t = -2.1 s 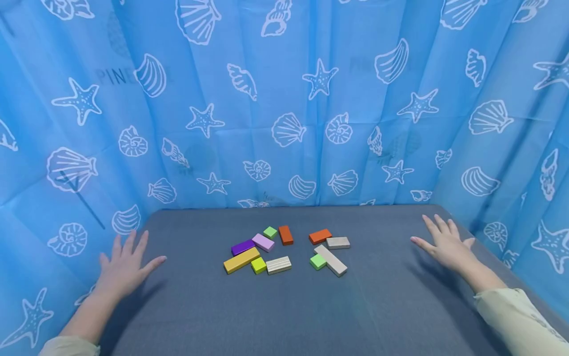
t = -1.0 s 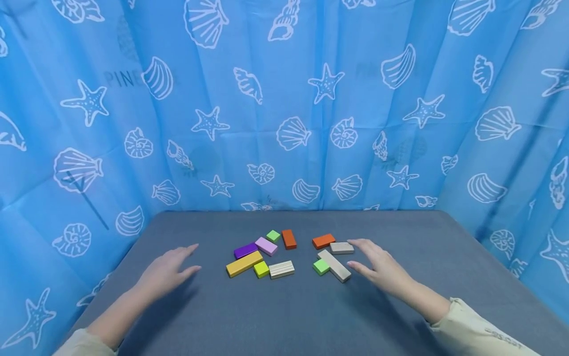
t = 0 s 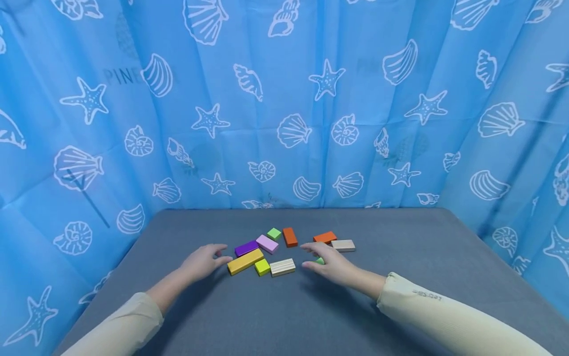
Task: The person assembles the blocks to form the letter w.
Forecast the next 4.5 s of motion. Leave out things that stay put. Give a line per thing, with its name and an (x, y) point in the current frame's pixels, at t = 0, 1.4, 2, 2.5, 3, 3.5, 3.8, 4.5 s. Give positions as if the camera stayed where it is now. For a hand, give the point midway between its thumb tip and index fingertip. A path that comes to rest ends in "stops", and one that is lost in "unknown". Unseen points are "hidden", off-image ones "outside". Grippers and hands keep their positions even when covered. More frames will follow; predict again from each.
pink rectangular block: (268, 243) (267, 243) (266, 242) (266, 242) (262, 232) (256, 266) (251, 290) (247, 300)
left hand: (235, 255) (247, 248) (243, 257) (244, 258) (242, 258) stops
right hand: (306, 256) (271, 243) (273, 247) (275, 249) (270, 236) (260, 257) (254, 279) (250, 292)

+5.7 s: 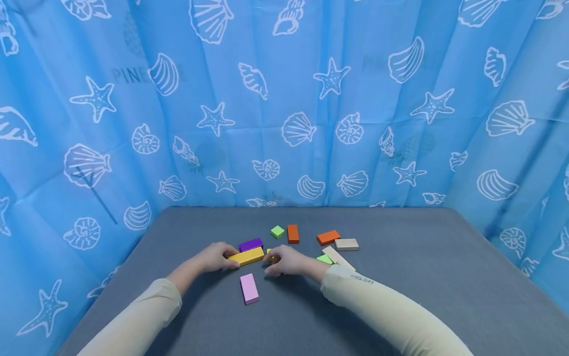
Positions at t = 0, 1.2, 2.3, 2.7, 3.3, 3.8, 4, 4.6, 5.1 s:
long golden-yellow block: (246, 257) (231, 318) (261, 322) (260, 321) (260, 317) stops
left hand: (245, 262) (233, 302) (251, 309) (252, 295) (256, 293) stops
right hand: (268, 269) (257, 278) (256, 276) (262, 276) (270, 296) (267, 296) (266, 294) (269, 284) (279, 254)

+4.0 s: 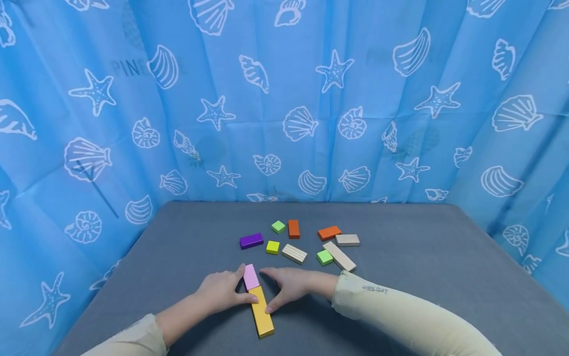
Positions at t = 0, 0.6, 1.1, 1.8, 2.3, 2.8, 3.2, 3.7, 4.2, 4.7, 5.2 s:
small yellow square block: (273, 247) (273, 247) (273, 247) (281, 245) (286, 279) (283, 299) (285, 320) (284, 336) stops
right hand: (267, 289) (270, 280) (280, 249) (286, 249) (292, 275) (289, 296) (290, 315) (292, 328) (290, 329) (289, 329) (288, 290)

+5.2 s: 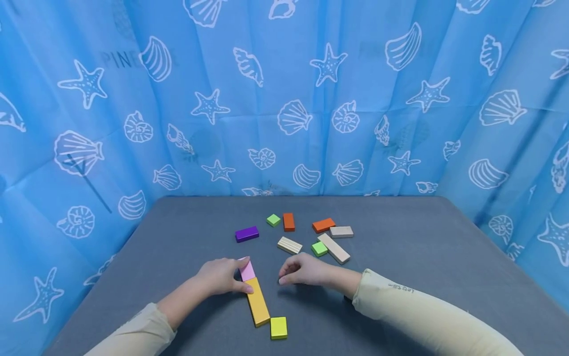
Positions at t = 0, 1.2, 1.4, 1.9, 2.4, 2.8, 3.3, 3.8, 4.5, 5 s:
striped wooden block: (290, 246) (290, 249) (292, 249) (293, 247) (293, 249) (290, 259) (291, 283) (292, 290) (292, 300) (293, 302)
right hand: (284, 281) (298, 253) (301, 252) (303, 237) (300, 239) (298, 249) (297, 271) (296, 285) (294, 293) (296, 295)

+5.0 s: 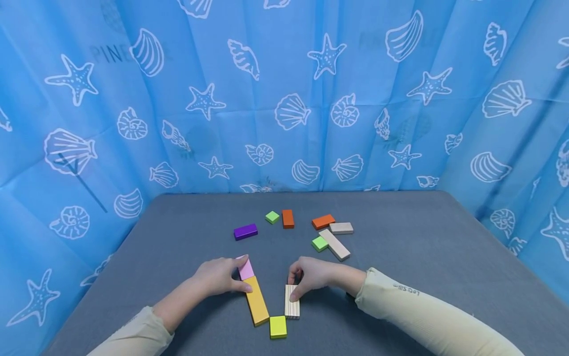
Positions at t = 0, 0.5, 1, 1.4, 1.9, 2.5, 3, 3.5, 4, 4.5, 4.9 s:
orange rectangular block: (288, 219) (288, 219) (288, 219) (288, 219) (288, 219) (292, 222) (296, 225) (296, 243) (295, 265) (292, 272) (294, 273)
right hand: (295, 294) (294, 285) (288, 233) (292, 210) (292, 213) (292, 215) (298, 219) (300, 238) (298, 257) (296, 265) (298, 267)

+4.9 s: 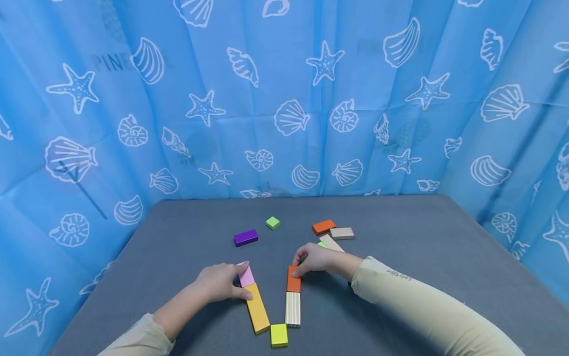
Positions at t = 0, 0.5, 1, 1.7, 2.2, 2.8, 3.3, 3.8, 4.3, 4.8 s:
small green square block: (273, 222) (273, 222) (273, 222) (273, 222) (273, 222) (273, 222) (273, 225) (278, 225) (297, 230) (308, 249)
right hand: (298, 272) (299, 273) (299, 273) (298, 272) (288, 244) (278, 219) (278, 225) (285, 226) (302, 229) (312, 250)

